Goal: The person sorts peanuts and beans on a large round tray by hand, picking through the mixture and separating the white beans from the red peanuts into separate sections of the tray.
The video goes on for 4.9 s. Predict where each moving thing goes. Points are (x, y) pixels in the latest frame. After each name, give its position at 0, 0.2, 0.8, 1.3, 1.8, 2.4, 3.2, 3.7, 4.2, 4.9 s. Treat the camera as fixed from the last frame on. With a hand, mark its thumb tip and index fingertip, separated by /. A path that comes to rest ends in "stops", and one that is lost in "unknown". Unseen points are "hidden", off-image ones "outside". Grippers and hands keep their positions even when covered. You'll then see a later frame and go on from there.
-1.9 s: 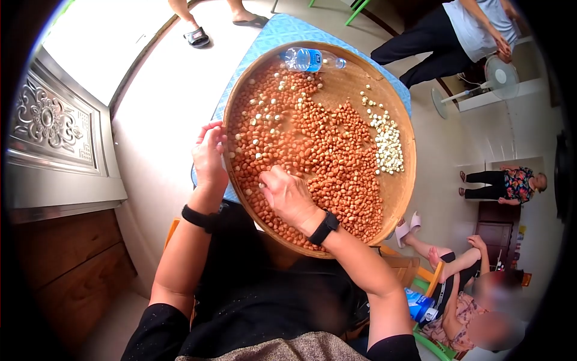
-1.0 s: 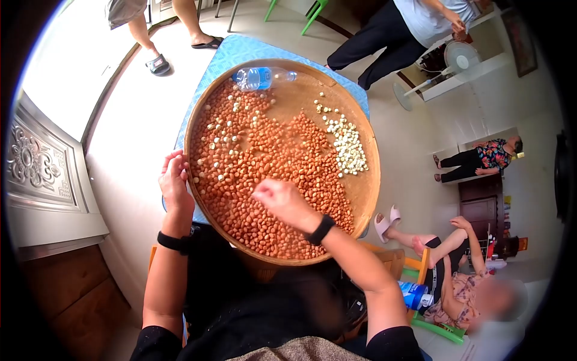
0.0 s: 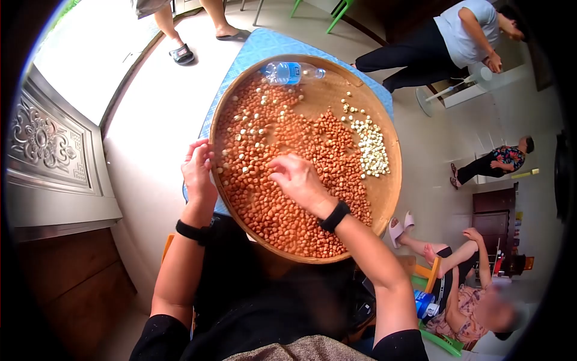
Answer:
right hand: (274, 172)/(273, 166) (248, 171)/(249, 170) (267, 156)/(267, 159) (257, 159)/(261, 155) (305, 145)/(303, 149) (340, 145)/(337, 144) (276, 159)/(277, 161) (278, 146)/(282, 148) (262, 143)/(260, 140) (281, 141)/(279, 136)

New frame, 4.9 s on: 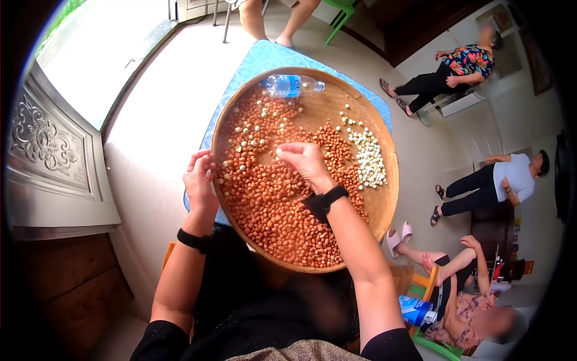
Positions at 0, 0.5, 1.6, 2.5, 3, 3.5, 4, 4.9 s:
round woven bamboo tray: (305, 170) (305, 170) (311, 168) (328, 172) (330, 175) (336, 177) (334, 182) (334, 182)
left hand: (207, 155)/(209, 151) (206, 155)/(209, 152) (213, 156)/(220, 150) (282, 221)/(277, 221) (305, 233)/(305, 227) (315, 224)/(303, 225) (338, 128)/(323, 149) (288, 214)/(288, 205)
right hand: (280, 152)/(279, 148) (373, 152)/(374, 148) (273, 259)/(270, 253) (359, 252)/(356, 254) (361, 258)/(361, 255) (351, 254)/(359, 255) (350, 255)/(357, 255) (350, 249)/(352, 255)

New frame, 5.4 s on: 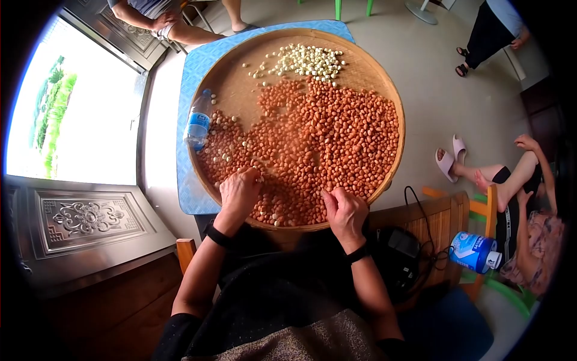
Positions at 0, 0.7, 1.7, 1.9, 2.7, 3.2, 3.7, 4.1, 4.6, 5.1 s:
left hand: (257, 186)/(255, 176) (263, 179)/(261, 176) (254, 177)/(250, 176) (237, 170)/(234, 169) (252, 171)/(250, 165) (242, 159)/(238, 158) (244, 146)/(241, 142) (249, 153)/(246, 145) (253, 156)/(252, 145) (252, 150)/(252, 146)

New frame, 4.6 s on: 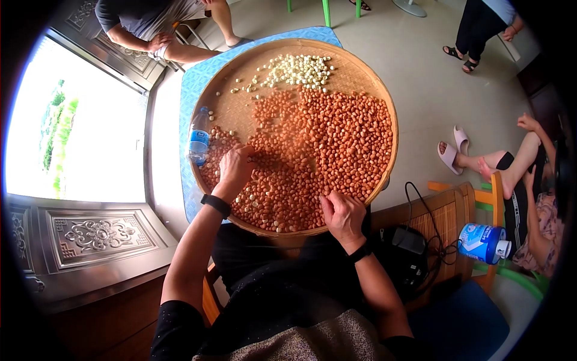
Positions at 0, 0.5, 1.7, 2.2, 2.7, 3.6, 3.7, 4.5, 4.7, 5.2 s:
left hand: (253, 163)/(251, 153) (252, 158)/(251, 154) (255, 158)/(256, 157) (265, 164)/(263, 158) (261, 159)/(260, 159) (280, 186)/(279, 185) (284, 176)/(284, 174) (268, 198)/(268, 198) (272, 201)/(272, 195) (271, 194)/(269, 190)

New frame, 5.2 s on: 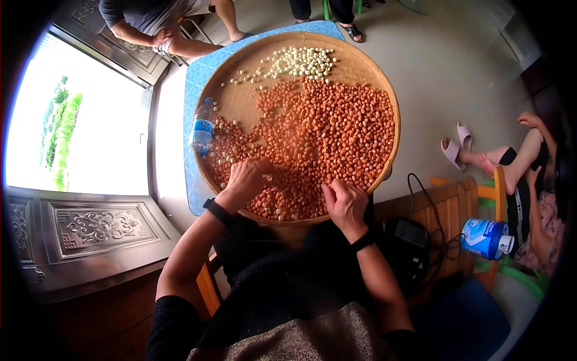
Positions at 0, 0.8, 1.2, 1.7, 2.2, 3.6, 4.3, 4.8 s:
left hand: (269, 177)/(267, 173) (242, 125)/(242, 122) (266, 178)/(264, 173) (272, 188)/(271, 187) (268, 184)/(270, 183) (278, 179)/(278, 177) (281, 181)/(279, 176) (252, 132)/(251, 132)

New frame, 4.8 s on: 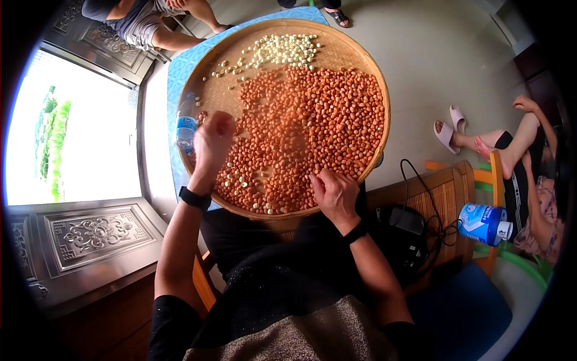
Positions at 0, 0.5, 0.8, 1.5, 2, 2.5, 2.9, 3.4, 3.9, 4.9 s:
left hand: (234, 126)/(233, 126) (283, 150)/(285, 148) (292, 171)/(292, 167) (242, 125)/(238, 118) (291, 176)/(292, 172) (292, 182)/(291, 178) (284, 174)/(279, 173) (234, 131)/(231, 133) (282, 158)/(284, 156) (272, 180)/(272, 180)

